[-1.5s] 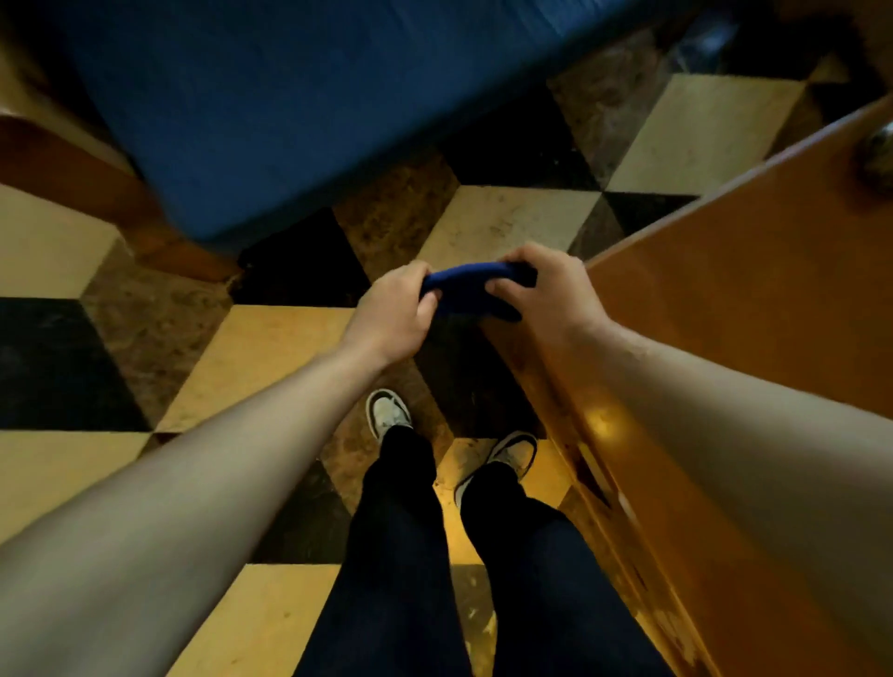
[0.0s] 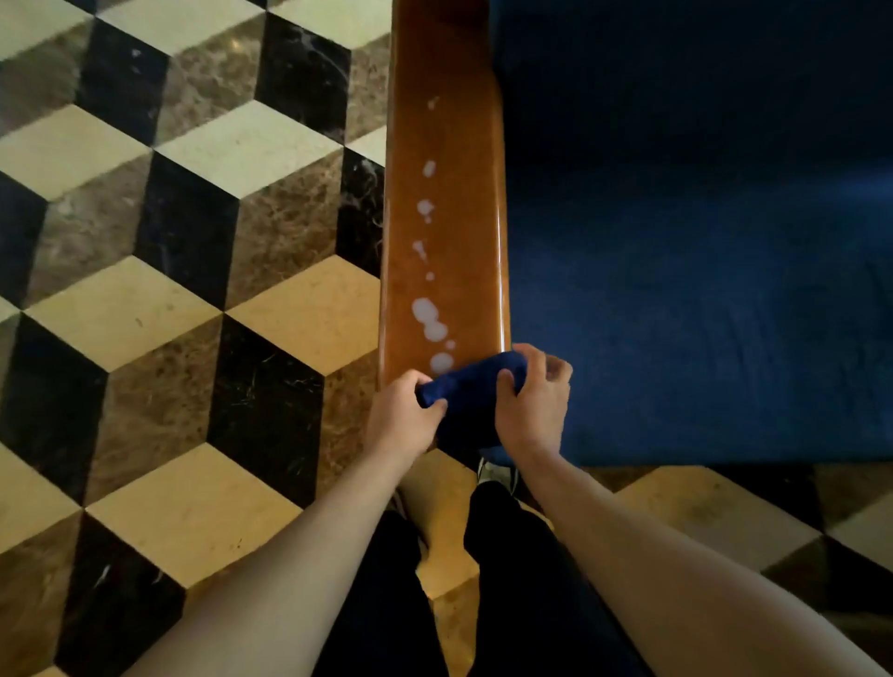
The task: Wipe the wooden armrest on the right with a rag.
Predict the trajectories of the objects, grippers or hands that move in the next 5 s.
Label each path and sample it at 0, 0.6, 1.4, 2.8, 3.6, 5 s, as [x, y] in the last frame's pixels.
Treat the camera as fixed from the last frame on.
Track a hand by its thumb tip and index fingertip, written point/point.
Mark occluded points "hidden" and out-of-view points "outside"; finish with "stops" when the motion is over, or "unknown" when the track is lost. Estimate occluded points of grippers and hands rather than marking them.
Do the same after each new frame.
dark blue rag: [470, 396] [482, 311] [415, 309] [466, 220] [426, 119] [404, 405]
left hand: [445, 395]/[436, 388] [372, 294]/[370, 304] [344, 251]/[375, 292] [381, 92]/[404, 138] [382, 37]/[403, 80] [395, 257]/[392, 297]
right hand: [503, 370]/[520, 343] [464, 257]/[505, 268] [379, 309]/[414, 253] [435, 206]/[494, 184] [395, 106]/[468, 85] [373, 382]/[447, 377]

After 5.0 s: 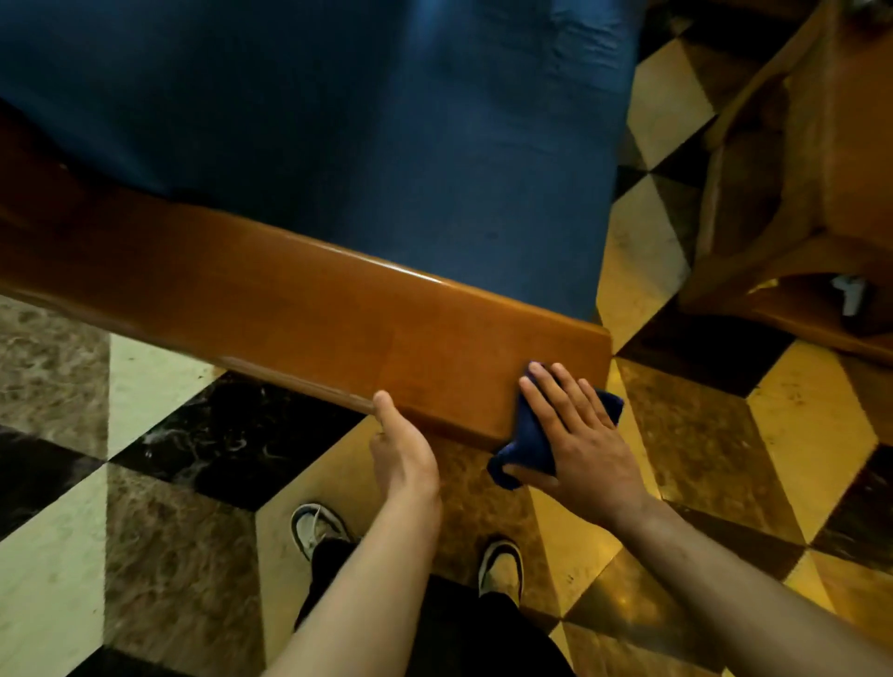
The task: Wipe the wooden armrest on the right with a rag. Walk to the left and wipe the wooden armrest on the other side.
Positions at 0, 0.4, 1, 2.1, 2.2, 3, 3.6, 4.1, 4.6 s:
dark blue rag: [547, 436] [508, 347] [206, 280] outside outside outside outside outside outside
left hand: [375, 390]/[400, 422] [274, 351]/[278, 373] [7, 292]/[48, 292] outside outside outside outside outside outside
right hand: [507, 469]/[527, 379] [457, 326]/[493, 289] [148, 281]/[205, 225] outside outside outside outside outside outside

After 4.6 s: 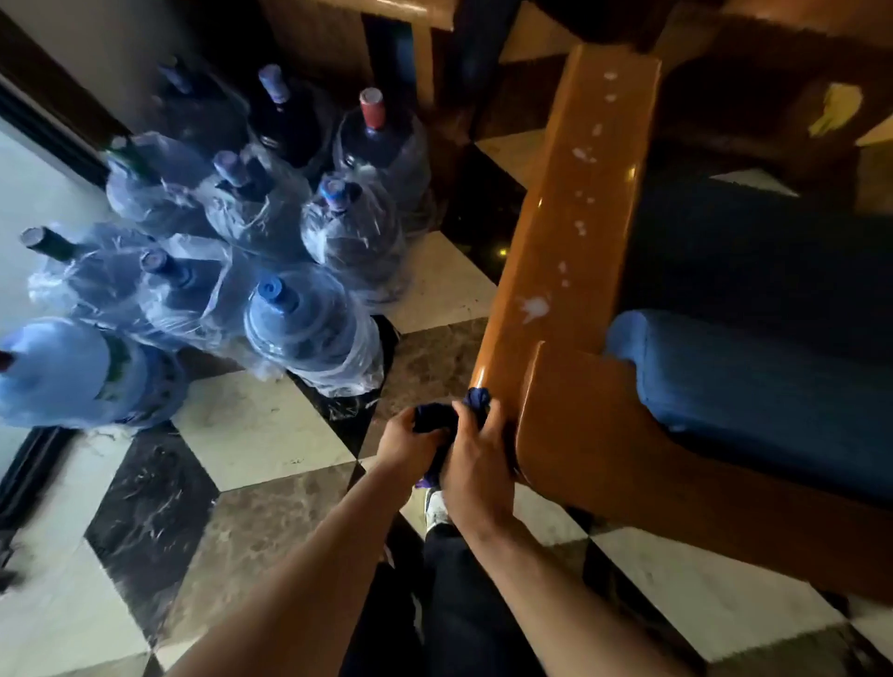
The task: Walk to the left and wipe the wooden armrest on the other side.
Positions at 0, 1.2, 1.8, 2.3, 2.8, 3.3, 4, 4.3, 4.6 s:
dark blue rag: [446, 430] [557, 285] [632, 239] [605, 191] [603, 230] [592, 106] [648, 69] [658, 96] [616, 78]
left hand: [450, 434]/[447, 420] [513, 250]/[519, 270] [535, 161]/[539, 190] [535, 154]/[541, 189] [533, 125]/[547, 162] [539, 83]/[551, 120] [549, 76]/[561, 106] [549, 67]/[563, 96] [546, 64]/[561, 98]
right hand: [450, 457]/[460, 406] [514, 248]/[591, 254] [648, 188]/[624, 221] [580, 159]/[646, 162] [554, 217]/[606, 212] [553, 107]/[580, 75] [626, 51]/[655, 63] [647, 75]/[669, 84] [564, 71]/[600, 57]

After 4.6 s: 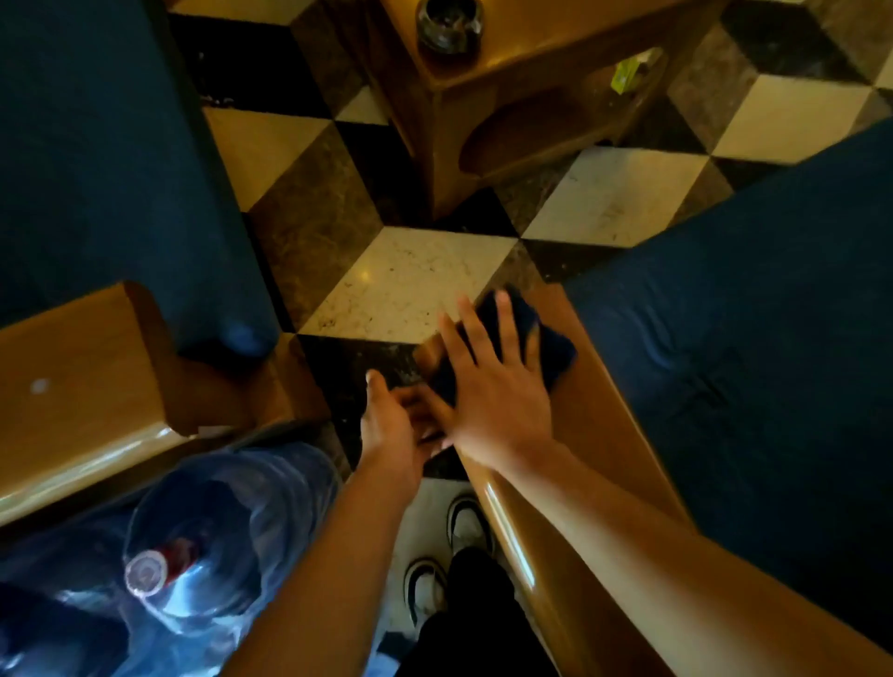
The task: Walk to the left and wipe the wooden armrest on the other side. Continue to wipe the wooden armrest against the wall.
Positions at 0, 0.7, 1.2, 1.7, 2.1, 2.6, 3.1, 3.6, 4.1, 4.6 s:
dark blue rag: [505, 349] outside outside outside [100, 626] [84, 381] [90, 374] outside [71, 432] outside
left hand: [379, 372]/[432, 389] [532, 664]/outside outside outside [13, 590]/[107, 519] [50, 418]/[59, 408] [47, 479]/[126, 487] outside outside outside
right hand: [423, 388]/[451, 320] outside outside outside [10, 587]/[83, 449] [92, 332]/[99, 313] [48, 442]/[47, 337] outside [101, 514]/outside outside

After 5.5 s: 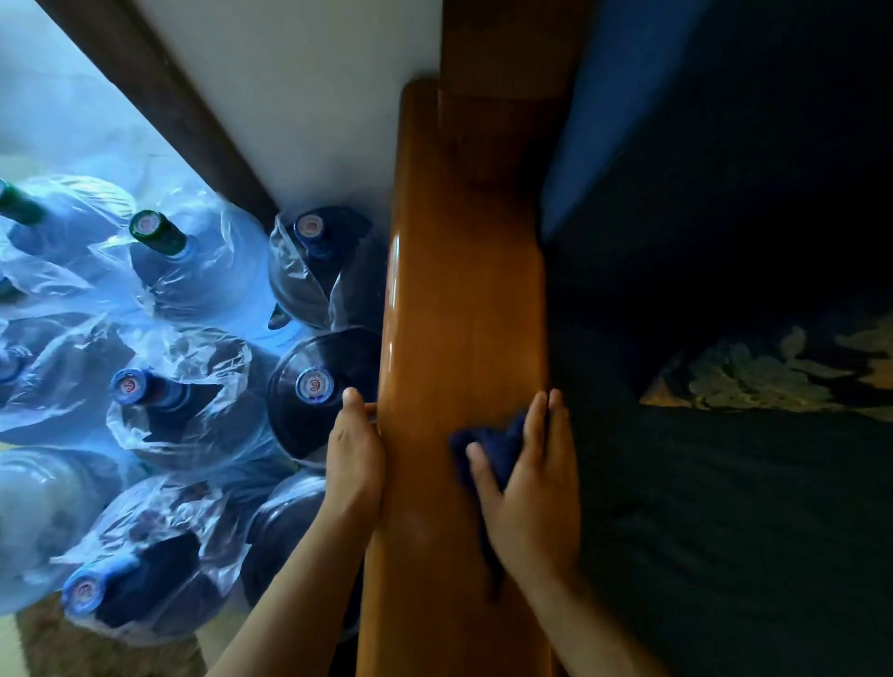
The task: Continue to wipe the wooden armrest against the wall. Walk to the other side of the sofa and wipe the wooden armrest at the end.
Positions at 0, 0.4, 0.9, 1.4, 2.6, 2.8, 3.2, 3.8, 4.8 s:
dark blue rag: [500, 463] [463, 264] [397, 189] [397, 250] outside outside outside outside hidden
left hand: [344, 379]/[396, 402] [351, 318]/[398, 346] [336, 307]/[404, 328] [330, 355]/[393, 364] outside outside outside outside unknown
right hand: [463, 430]/[534, 377] [435, 238]/[495, 203] [381, 189]/[395, 136] [380, 263]/[396, 211] outside outside outside outside unknown

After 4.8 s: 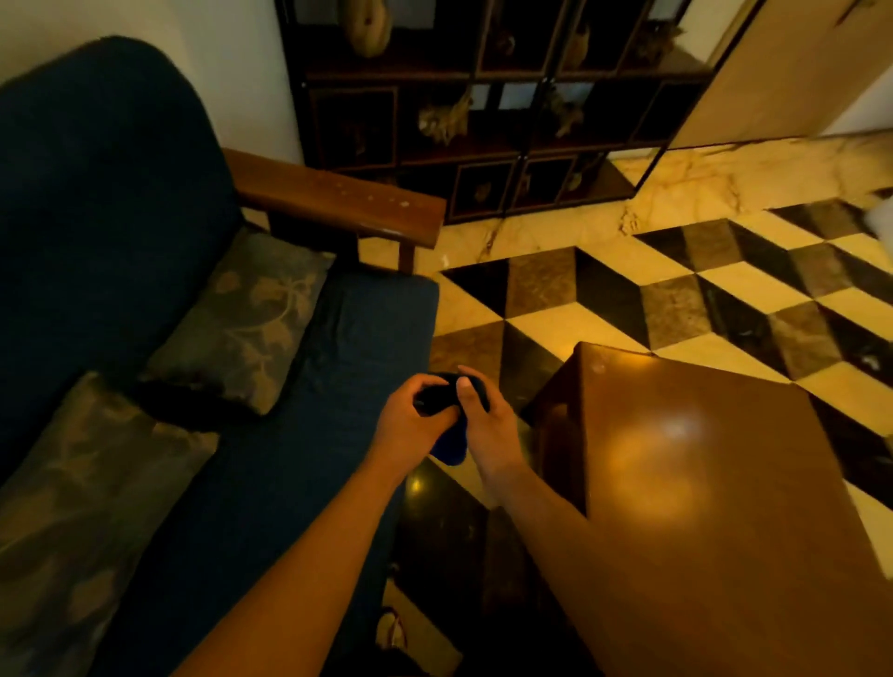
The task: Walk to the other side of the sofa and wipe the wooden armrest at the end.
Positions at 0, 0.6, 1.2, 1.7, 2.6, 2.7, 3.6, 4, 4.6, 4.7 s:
dark blue rag: [446, 416] [482, 247] [431, 221] [410, 219] [414, 202] [370, 197] [329, 217] [322, 195] [248, 177] [250, 175]
left hand: [461, 400]/[449, 384] [475, 231]/[475, 224] [411, 220]/[406, 223] [377, 234]/[386, 239] [362, 254]/[377, 251] [358, 255]/[374, 252] [298, 245]/[317, 242] [255, 208]/[273, 209] [245, 194]/[263, 205] [241, 191]/[259, 206]
right hand: [461, 375]/[455, 367] [496, 213]/[483, 220] [434, 207]/[440, 201] [390, 224]/[389, 204] [389, 205]/[375, 197] [347, 192]/[341, 193] [300, 231]/[281, 197] [297, 202]/[282, 176] [223, 157]/[231, 175] [218, 153]/[223, 167]

